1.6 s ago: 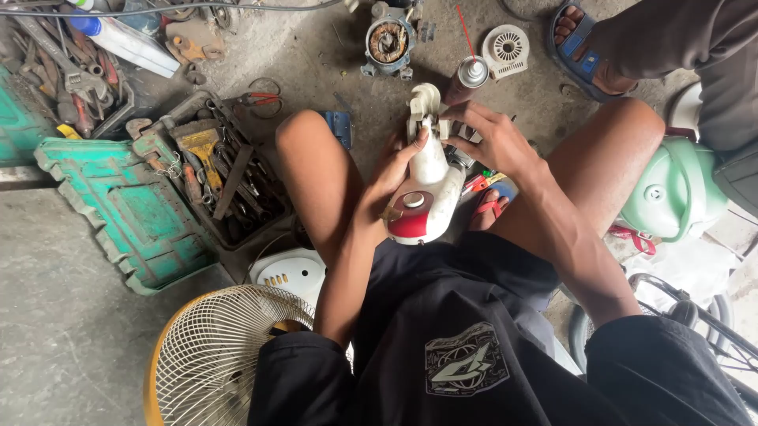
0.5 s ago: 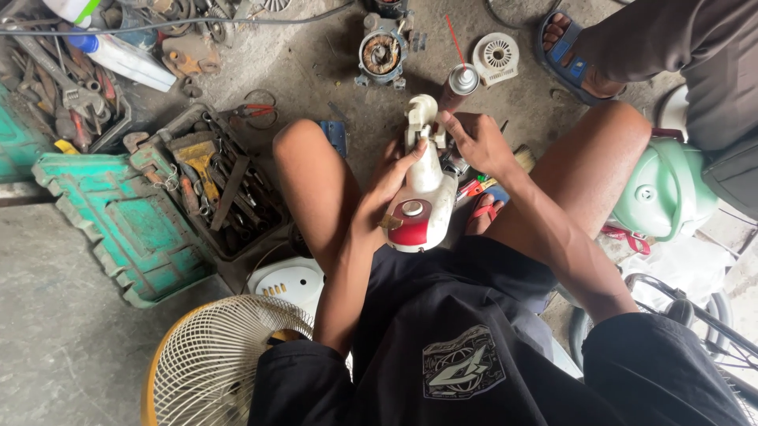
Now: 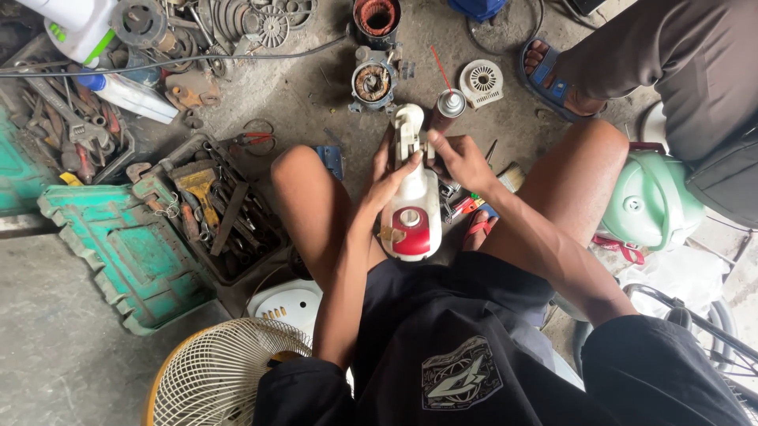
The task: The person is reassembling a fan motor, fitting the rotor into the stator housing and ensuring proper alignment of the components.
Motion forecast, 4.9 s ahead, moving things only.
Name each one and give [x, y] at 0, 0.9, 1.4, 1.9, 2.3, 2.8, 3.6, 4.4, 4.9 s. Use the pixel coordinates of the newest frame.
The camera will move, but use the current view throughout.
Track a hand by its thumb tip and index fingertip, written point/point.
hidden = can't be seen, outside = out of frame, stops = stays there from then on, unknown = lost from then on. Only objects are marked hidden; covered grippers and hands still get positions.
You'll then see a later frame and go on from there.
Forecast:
white and red fan stand: [411, 195] [407, 181] [405, 178] [401, 178] [407, 183] stops
left hand: [438, 147]/[402, 121] [417, 138]/[396, 124] [393, 130]/[400, 126] [386, 129]/[397, 130] [401, 129]/[410, 129] [397, 128]/[391, 110] [398, 132]/[395, 115] [406, 129]/[398, 110] [416, 134]/[400, 108]
right hand: [432, 131]/[434, 168] [423, 117]/[429, 147] [411, 142]/[423, 136] [414, 151]/[410, 130] [417, 150]/[418, 133] [417, 139]/[423, 107] [428, 133]/[430, 109] [432, 112]/[438, 153] [431, 115]/[435, 151]

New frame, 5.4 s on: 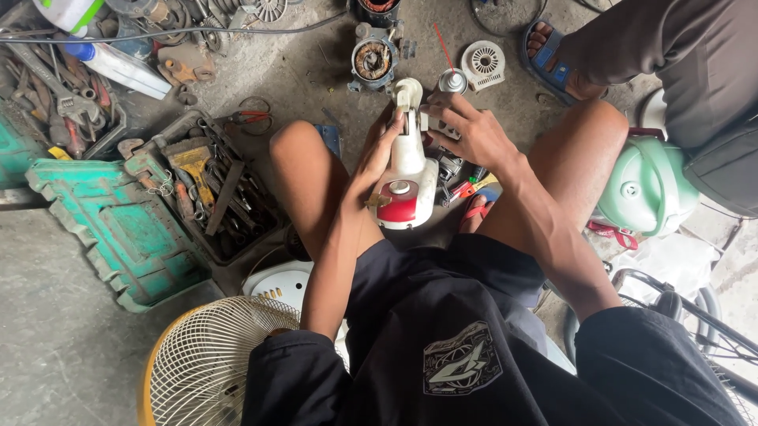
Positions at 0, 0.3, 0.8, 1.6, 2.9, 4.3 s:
left hand: [404, 115]/[399, 99] [411, 116]/[402, 97] [408, 114]/[398, 95] [419, 122]/[401, 94] [417, 118]/[400, 101] [394, 110]/[395, 97]
right hand: [428, 129]/[426, 108] [427, 131]/[435, 112] [436, 117]/[439, 98] [440, 97]/[452, 135] [424, 111]/[433, 100] [435, 125]/[431, 96]

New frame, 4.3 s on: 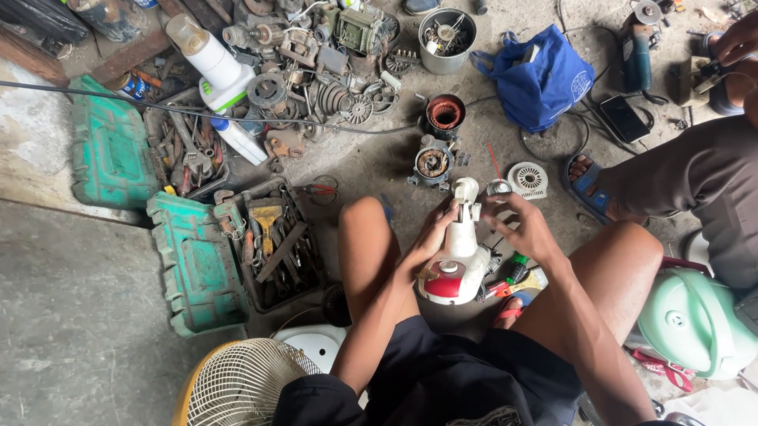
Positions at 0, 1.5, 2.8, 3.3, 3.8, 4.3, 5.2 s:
white and red fan stand: [458, 248] [415, 230] [410, 215] [420, 231] [446, 242] [463, 254] [463, 256]
small metal nut: hidden hidden hidden hidden [468, 204] [461, 217] [464, 220]
left hand: [455, 202]/[456, 192] [395, 192]/[418, 184] [436, 196]/[403, 166] [441, 203]/[407, 171] [465, 218]/[435, 196] [478, 232]/[442, 185] [476, 242]/[445, 190]
right hand: [488, 220]/[489, 197] [546, 201]/[551, 193] [452, 233]/[454, 228] [440, 219]/[443, 217] [466, 209]/[462, 200] [468, 226]/[466, 216] [474, 232]/[469, 221]

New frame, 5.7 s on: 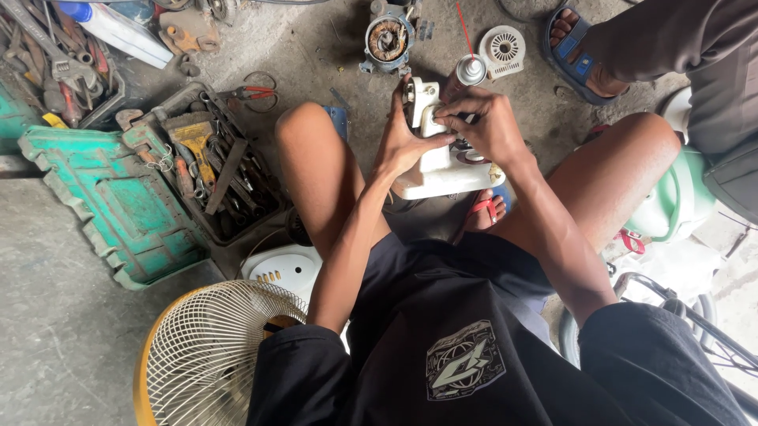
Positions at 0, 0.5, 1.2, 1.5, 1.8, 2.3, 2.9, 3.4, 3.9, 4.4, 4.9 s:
white and red fan stand: [435, 160] [429, 157] [434, 156] [432, 154] [433, 156] [437, 171] [440, 187] [441, 189] [438, 189] [433, 189] [431, 187]
left hand: [448, 143]/[407, 75] [445, 137]/[408, 81] [446, 139]/[419, 75] [440, 135]/[415, 81] [439, 123]/[415, 76] [430, 124]/[431, 90] [428, 120]/[436, 97] [429, 124]/[441, 108] [429, 116]/[444, 101] [414, 117]/[439, 87] [419, 116]/[440, 94]
right hand: [442, 124]/[437, 114] [450, 126]/[437, 121] [429, 116]/[444, 92] [429, 113]/[434, 95] [435, 109]/[435, 100] [454, 123]/[440, 106] [452, 107]/[452, 104] [454, 101]/[450, 126] [453, 112]/[446, 128] [453, 135]/[445, 127] [450, 121]/[444, 123]

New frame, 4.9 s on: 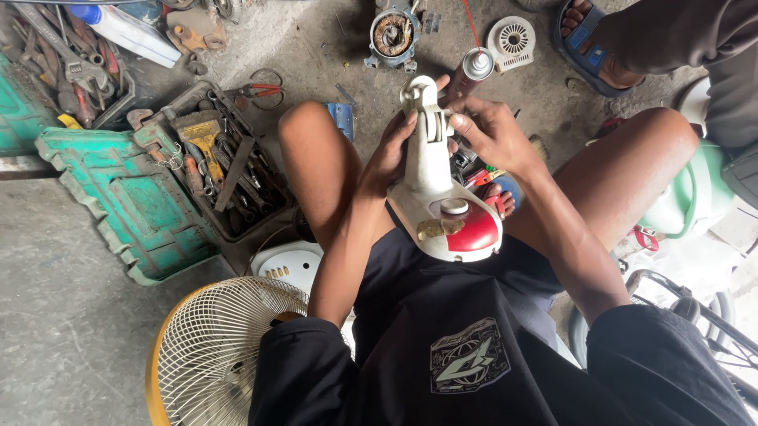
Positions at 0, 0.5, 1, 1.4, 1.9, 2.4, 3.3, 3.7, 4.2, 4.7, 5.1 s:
white and red fan stand: [434, 185] [433, 190] [437, 187] [439, 195] [434, 190] [438, 192] [444, 193] [455, 207] [458, 202] [453, 191] [437, 189]
small metal nut: hidden hidden hidden hidden hidden hidden [431, 132] [448, 145] [455, 142] [456, 144] [453, 149]
left hand: [419, 113]/[442, 90] [425, 110]/[452, 102] [441, 111]/[452, 106] [454, 123]/[466, 100] [435, 109]/[448, 109] [445, 116]/[457, 107] [436, 95]/[450, 85] [450, 118]/[466, 108] [465, 106]/[479, 101] [448, 117]/[474, 94] [463, 104]/[459, 35]
right hand: [452, 117]/[446, 119] [452, 115]/[456, 139] [451, 137]/[445, 121] [461, 120]/[453, 147] [451, 138]/[446, 104] [459, 101]/[470, 151] [467, 139]/[459, 106] [499, 156]/[467, 127] [491, 115]/[469, 139] [491, 143]/[486, 112] [467, 178]/[474, 108]

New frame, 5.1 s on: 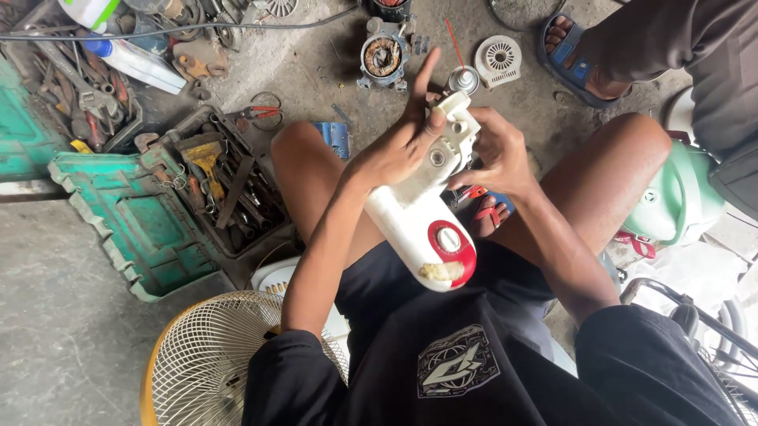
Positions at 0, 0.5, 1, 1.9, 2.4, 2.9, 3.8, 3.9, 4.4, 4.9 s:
white and red fan stand: [423, 195] [430, 157] [409, 137] [430, 156] [436, 156] [416, 144] [422, 160] [420, 159] stops
small metal nut: [437, 157] [450, 137] [465, 115] [496, 126] [509, 129] [476, 113] hidden hidden hidden hidden
left hand: [440, 113]/[436, 52] [452, 130]/[382, 15] [372, 140]/[385, 126] [417, 170]/[428, 163] [431, 182]/[426, 153] [401, 148]/[406, 136] [435, 139]/[410, 110] [433, 134]/[408, 107] [406, 113]/[394, 102] [404, 116]/[400, 111]
right hand: [453, 185]/[458, 119] [448, 157]/[464, 78] [485, 148]/[500, 86] [493, 91]/[489, 85] [496, 86]/[489, 94] [498, 79]/[492, 97] [442, 128]/[445, 117] [441, 114]/[442, 120] [424, 104]/[437, 88] [416, 116]/[435, 113]

